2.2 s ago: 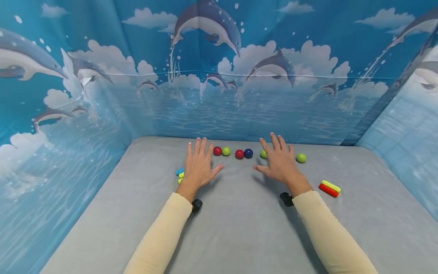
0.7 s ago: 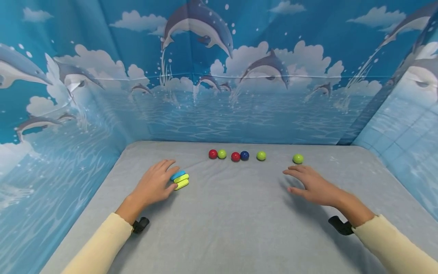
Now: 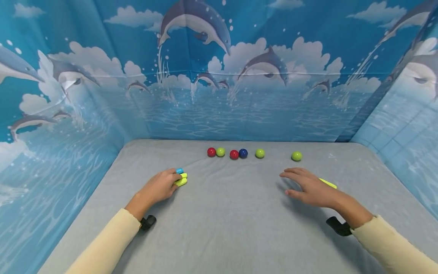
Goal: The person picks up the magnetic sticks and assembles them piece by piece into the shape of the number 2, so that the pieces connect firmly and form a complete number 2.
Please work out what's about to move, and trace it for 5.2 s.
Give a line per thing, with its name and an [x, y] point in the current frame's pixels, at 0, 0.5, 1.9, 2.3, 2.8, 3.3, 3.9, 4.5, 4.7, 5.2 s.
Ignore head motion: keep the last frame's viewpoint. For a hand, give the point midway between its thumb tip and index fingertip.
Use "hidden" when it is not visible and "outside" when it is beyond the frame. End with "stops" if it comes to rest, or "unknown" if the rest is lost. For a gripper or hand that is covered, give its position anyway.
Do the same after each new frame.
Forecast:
yellow magnetic stick: [181, 182] [180, 186] [216, 177] [231, 174] [243, 173] stops
green magnetic ball: [296, 156] [296, 156] [296, 156] [296, 156] [296, 156] [296, 156] [296, 157] [297, 156] [283, 163] [260, 169]
left hand: [187, 184] [188, 189] [224, 179] [239, 176] [251, 174] stops
right hand: [289, 184] [294, 183] [313, 175] [312, 175] [313, 170] [313, 157] [303, 157] [301, 157] [287, 162] [266, 170]

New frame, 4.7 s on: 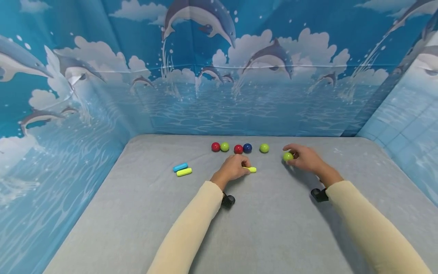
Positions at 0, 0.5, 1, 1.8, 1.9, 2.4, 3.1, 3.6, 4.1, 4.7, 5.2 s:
green magnetic ball: [288, 157] [264, 163] [263, 166] [264, 162] [263, 164] [262, 163] [262, 164] [261, 163] [261, 163] [255, 164] [255, 164]
left hand: [256, 171] [256, 171] [256, 170] [253, 165] [255, 165] [255, 164] [258, 164] [257, 163] [243, 152] [223, 144] [220, 146]
right hand: [292, 156] [270, 165] [269, 167] [269, 164] [270, 164] [267, 165] [268, 165] [267, 164] [268, 165] [261, 165] [261, 165]

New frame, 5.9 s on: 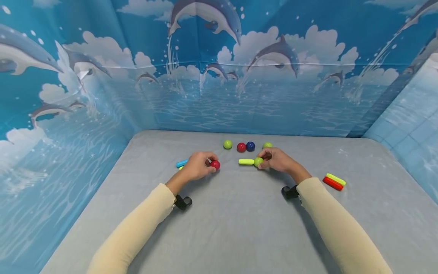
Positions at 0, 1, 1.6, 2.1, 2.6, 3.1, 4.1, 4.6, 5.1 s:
red magnetic ball: [215, 164] [233, 162] [234, 161] [233, 162] hidden hidden hidden hidden hidden
red magnetic stick: [333, 183] [333, 183] [333, 183] [333, 183] [333, 183] [329, 185] [321, 189] [302, 186] [281, 182]
left hand: [224, 165] [241, 162] [242, 162] [242, 162] [254, 164] [260, 165] stops
right hand: [265, 163] [264, 163] [264, 163] [264, 163] [265, 164] [326, 179] [324, 190] [305, 183] [285, 180]

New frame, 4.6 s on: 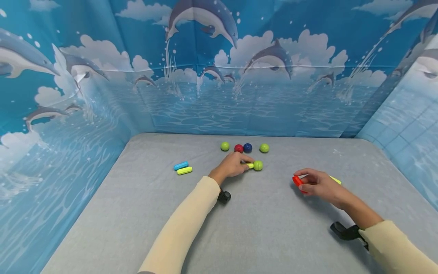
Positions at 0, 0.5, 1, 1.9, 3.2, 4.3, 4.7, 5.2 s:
red magnetic stick: [299, 184] [279, 182] [268, 177] [264, 176] stops
green magnetic ball: [264, 148] [264, 148] [264, 148] [264, 148] [264, 148] [264, 148] [266, 150] [277, 155]
right hand: [302, 181] [283, 179] [272, 174] [269, 175] [269, 172] [276, 146] [272, 149] [282, 156]

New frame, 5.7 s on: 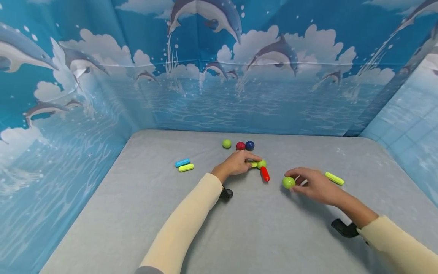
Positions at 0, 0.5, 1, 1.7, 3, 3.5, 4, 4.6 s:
green magnetic ball: [288, 182] [278, 192] [273, 189] [270, 185] [269, 186] stops
left hand: [263, 162] [263, 162] [263, 162] [264, 163] [263, 163] [263, 161] [224, 156] [197, 166]
right hand: [294, 182] [285, 193] [281, 191] [279, 187] [271, 185] [270, 183] [272, 187] [272, 188]

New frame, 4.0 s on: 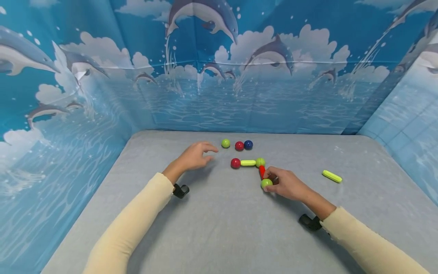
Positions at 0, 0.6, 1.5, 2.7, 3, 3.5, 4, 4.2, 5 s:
yellow magnetic stick: [185, 167] [185, 167] [186, 169] [210, 172] [215, 172] [230, 174] [240, 178] [241, 178] [244, 178]
left hand: [223, 155] [197, 166] [194, 169] [218, 173] [223, 172] [238, 174] [247, 178] [249, 178] [252, 177]

